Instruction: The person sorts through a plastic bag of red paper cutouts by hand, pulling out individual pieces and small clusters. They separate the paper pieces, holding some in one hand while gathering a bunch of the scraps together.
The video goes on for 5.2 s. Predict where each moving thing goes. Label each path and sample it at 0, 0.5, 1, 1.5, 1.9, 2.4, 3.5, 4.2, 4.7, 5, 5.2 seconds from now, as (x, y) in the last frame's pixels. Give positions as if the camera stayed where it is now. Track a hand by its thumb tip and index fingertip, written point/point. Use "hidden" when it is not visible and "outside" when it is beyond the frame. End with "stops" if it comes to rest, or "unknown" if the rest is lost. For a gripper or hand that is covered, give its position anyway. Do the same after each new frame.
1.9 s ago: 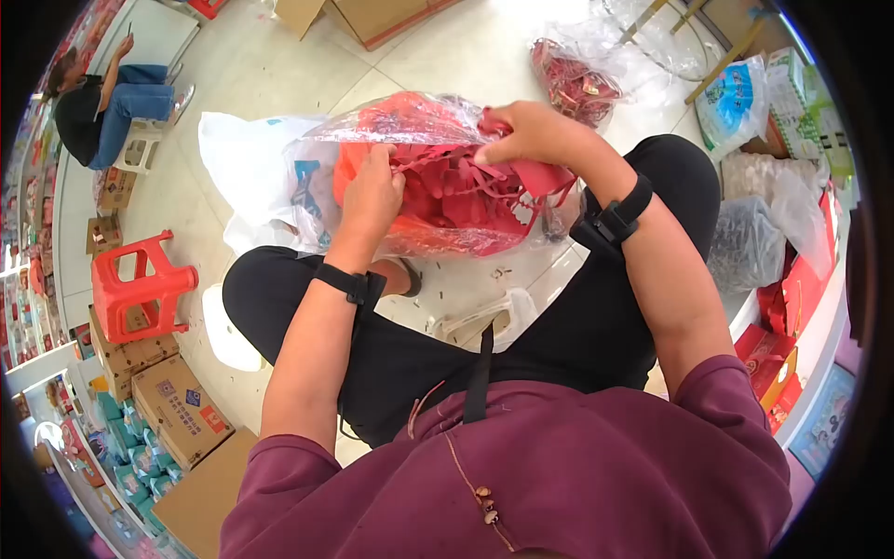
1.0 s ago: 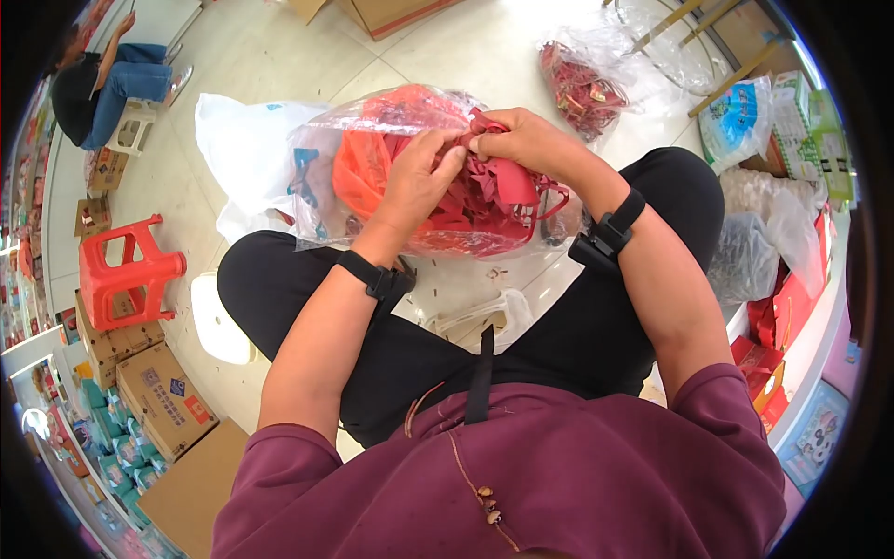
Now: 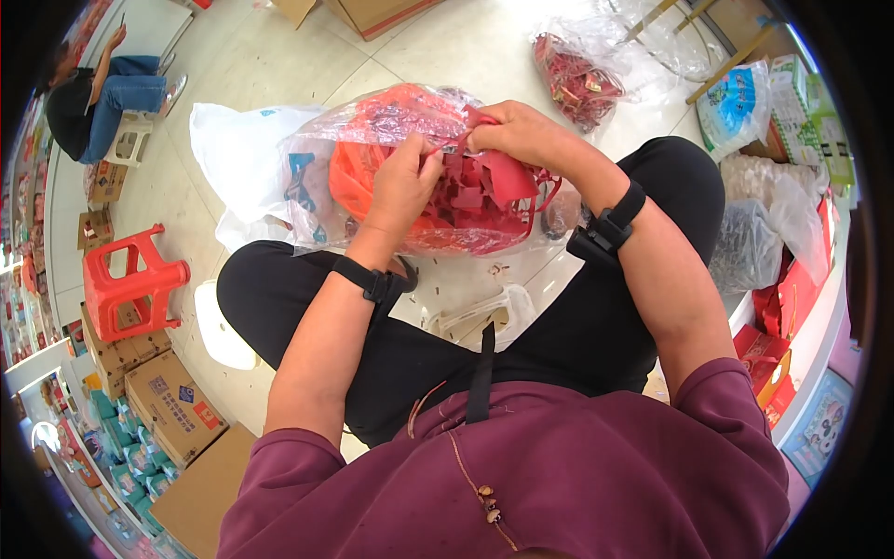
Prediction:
bunch of lacy red paper cutouts: (503, 168) (521, 149) (514, 152) (513, 157) (510, 157) (514, 156) (500, 189) (507, 174) (512, 170) (529, 160) (527, 158)
narrow red paper strip: hidden hidden hidden hidden hidden hidden (391, 156) (349, 181) (350, 201) (312, 206) (332, 197)
left hand: (438, 153)/(428, 159) (413, 154)/(415, 161) (354, 149)/(368, 162) (375, 152)/(376, 167) (432, 208)/(419, 185) (445, 274)/(422, 269) (414, 153)/(411, 170) (371, 161)/(380, 167) (377, 153)/(368, 186) (300, 162)/(311, 187) (321, 160)/(337, 172)
right hand: (474, 139)/(476, 143) (488, 113)/(495, 128) (482, 114)/(490, 126) (482, 119)/(486, 131) (479, 121)/(479, 135) (484, 115)/(487, 129) (454, 187)/(448, 160) (462, 138)/(478, 159) (460, 131)/(477, 157) (481, 120)/(494, 142) (480, 122)/(488, 142)

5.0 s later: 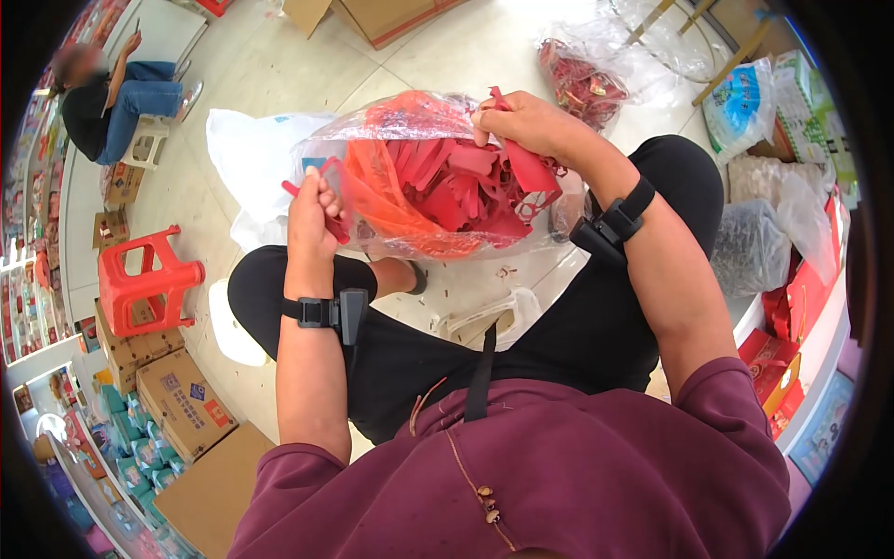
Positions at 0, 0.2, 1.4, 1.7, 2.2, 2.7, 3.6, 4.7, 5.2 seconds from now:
bunch of lacy red paper cutouts: (524, 159) (521, 158) (515, 153) (511, 146) (519, 146) (544, 126) (538, 122) (536, 113) (524, 148)
narrow red paper strip: (321, 205) (339, 197) hidden hidden hidden hidden hidden hidden hidden
wide red paper piece: hidden hidden hidden hidden (411, 225) (372, 208) hidden hidden hidden
left hand: (310, 164)/(321, 188) (329, 162)/(344, 174) (449, 188)/(452, 147) (469, 196)/(471, 169) (419, 187)/(436, 190) (367, 176)/(380, 179) (461, 160)/(456, 154) (503, 175)/(503, 169) (435, 167)/(431, 177)
right hand: (476, 122)/(489, 144) (476, 125)/(484, 144) (464, 117)/(464, 135) (462, 105)/(462, 124) (479, 111)/(482, 120) (512, 80)/(513, 91) (501, 75)/(503, 93) (510, 46)/(502, 69) (483, 108)/(471, 111)

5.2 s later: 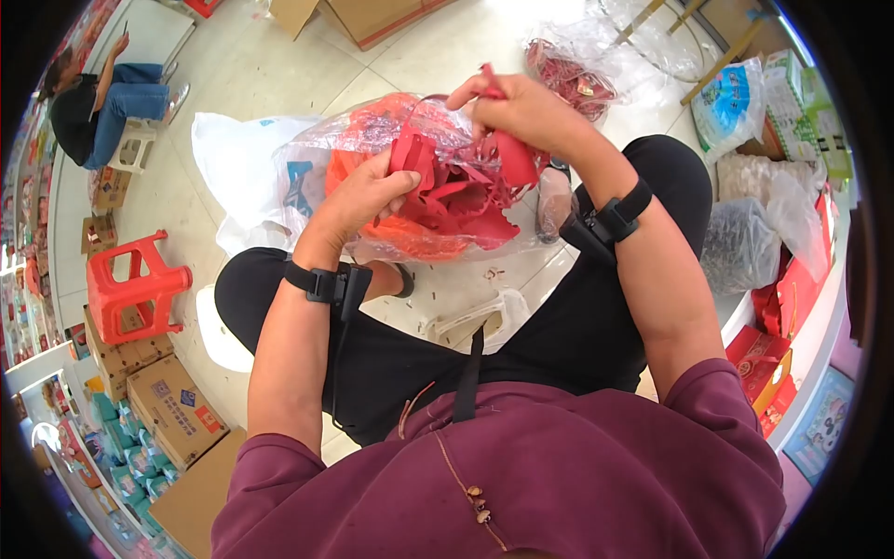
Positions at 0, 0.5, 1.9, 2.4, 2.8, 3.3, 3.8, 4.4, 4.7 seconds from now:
bunch of lacy red paper cutouts: (510, 151) (485, 175) (502, 149) (495, 138) (494, 183) (479, 187) (489, 139) (497, 125) (497, 128)
handful of red paper strips: (411, 159) (412, 164) (378, 163) (389, 167) (391, 162) (400, 157) (353, 166) (345, 160) (362, 163)
left hand: (420, 172)/(416, 182) (422, 170)/(422, 183) (392, 154)/(403, 179) (401, 155)/(410, 173) (405, 153)/(410, 164) (417, 149)/(421, 152) (356, 136)/(376, 150) (361, 139)/(363, 158) (370, 139)/(376, 161)
right hand: (469, 111)/(456, 114) (451, 148)/(449, 148) (460, 108)/(475, 129) (458, 94)/(462, 110) (442, 168)/(463, 160) (431, 176)/(442, 176) (465, 104)/(466, 118) (478, 83)/(479, 96) (477, 84)/(480, 97)

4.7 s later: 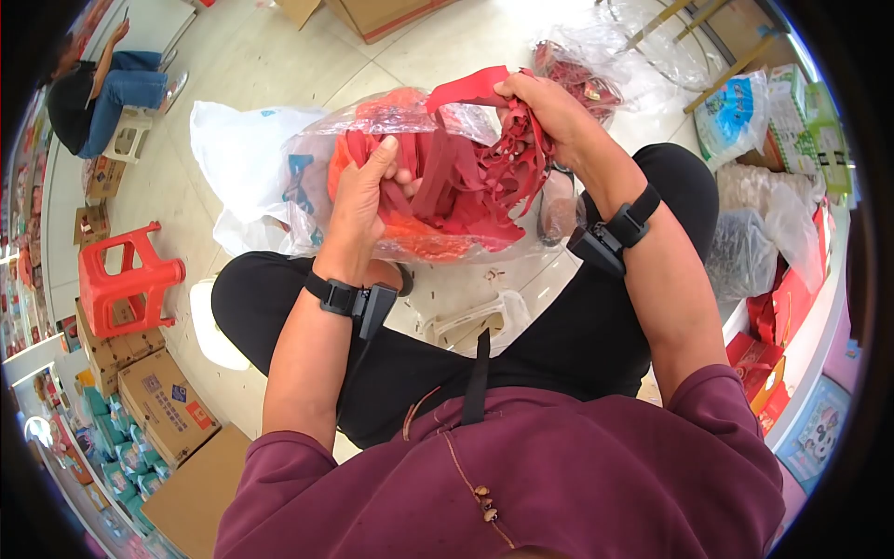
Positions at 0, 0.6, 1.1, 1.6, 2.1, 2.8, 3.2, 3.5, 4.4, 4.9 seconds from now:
bunch of lacy red paper cutouts: (515, 131) (510, 131) (517, 113) (507, 124) (529, 108) (511, 122) (500, 136) (527, 127) (519, 165) (495, 175)
handful of red paper strips: (374, 159) (427, 177) (418, 194) (409, 186) (384, 166) hidden hidden hidden hidden hidden
handful of red paper strips: hidden hidden hidden hidden hidden hidden hidden (433, 170) (340, 169) (422, 178)
left hand: (385, 135)/(389, 159) (447, 184)/(443, 185) (425, 174)/(429, 166) (420, 171)/(432, 165) (392, 168)/(397, 170) (459, 153)/(465, 169) (484, 146)/(480, 159) (450, 156)/(451, 163) (360, 138)/(364, 148) (448, 170)/(453, 179)
right hand: (499, 85)/(500, 99) (493, 80)/(491, 98) (520, 63)/(526, 79) (497, 75)/(511, 90) (543, 49)/(538, 62) (523, 57)/(521, 75) (497, 79)/(488, 91) (510, 72)/(503, 74) (489, 141)/(488, 139) (466, 167)/(460, 165)

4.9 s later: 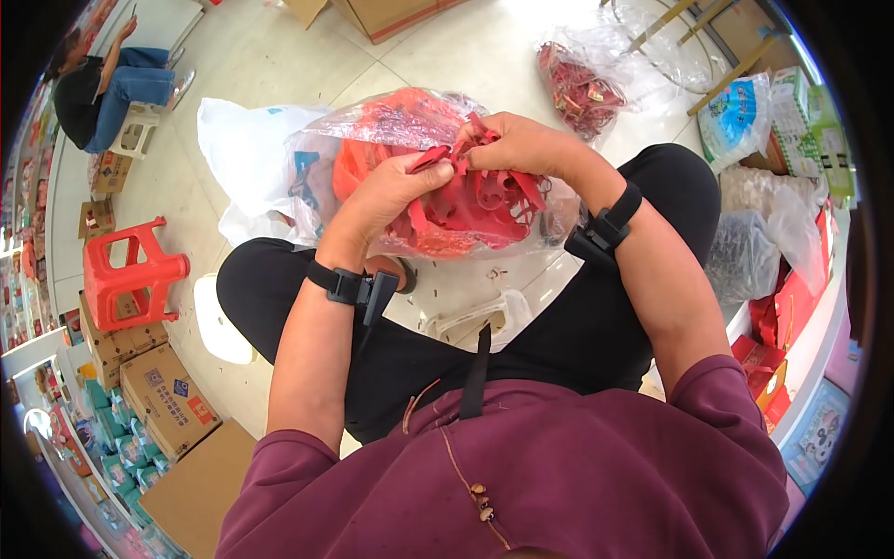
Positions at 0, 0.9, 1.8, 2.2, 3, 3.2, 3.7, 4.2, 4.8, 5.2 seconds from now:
bunch of lacy red paper cutouts: (496, 170) (505, 175) (499, 160) (504, 160) (520, 124) (522, 115) (513, 110) (511, 103) (505, 114) (432, 121)
handful of red paper strips: (425, 173) (398, 155) (419, 173) (406, 171) (388, 215) (382, 240) hidden hidden hidden hidden
left hand: (450, 165)/(455, 174) (404, 161)/(409, 152) (446, 185)/(449, 172) (436, 172)/(433, 171) (425, 203)/(415, 201) (420, 219)/(406, 230) (416, 138)/(415, 137) (418, 153)/(419, 156) (529, 152)/(477, 72) (407, 100)/(429, 95)
right hand: (468, 163)/(462, 161) (479, 163)/(489, 167) (482, 131)/(480, 135) (483, 121)/(480, 132) (507, 81)/(496, 91) (518, 72)/(505, 83) (519, 56)/(501, 76) (525, 47)/(500, 72) (512, 49)/(487, 74) (519, 61)/(482, 87)

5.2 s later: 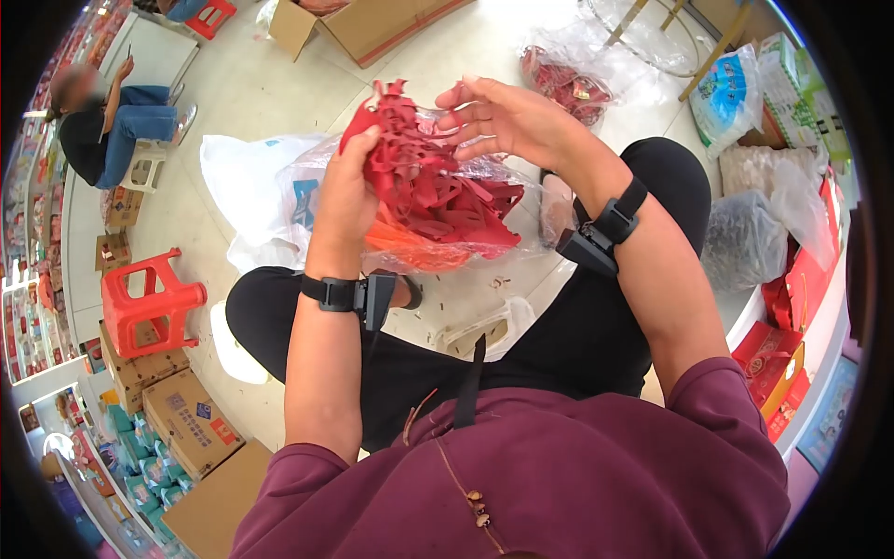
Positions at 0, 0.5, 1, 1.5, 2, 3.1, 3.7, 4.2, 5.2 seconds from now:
bunch of lacy red paper cutouts: (400, 145) (418, 145) (468, 103) (449, 128) (493, 106) (534, 175) (499, 129) (498, 127) (506, 119)
clear plastic bag of red paper scraps: (416, 198) (416, 198) (416, 198) (416, 198) (416, 198) (410, 195) (396, 184) (395, 180) (399, 175)
left hand: (372, 129)/(394, 120) (376, 130)/(410, 125) (460, 148)/(442, 122) (405, 143)/(421, 144) (421, 169)/(409, 177) (459, 227)/(452, 209) (453, 212)/(451, 180) (431, 213)/(427, 194) (392, 194)/(384, 174)
right hand: (470, 76)/(442, 106) (442, 77)/(413, 110) (461, 84)/(449, 86) (442, 130)/(429, 122) (470, 113)/(467, 111) (524, 183)/(527, 188) (482, 127)/(483, 128) (482, 126)/(481, 131) (487, 106)/(488, 108)

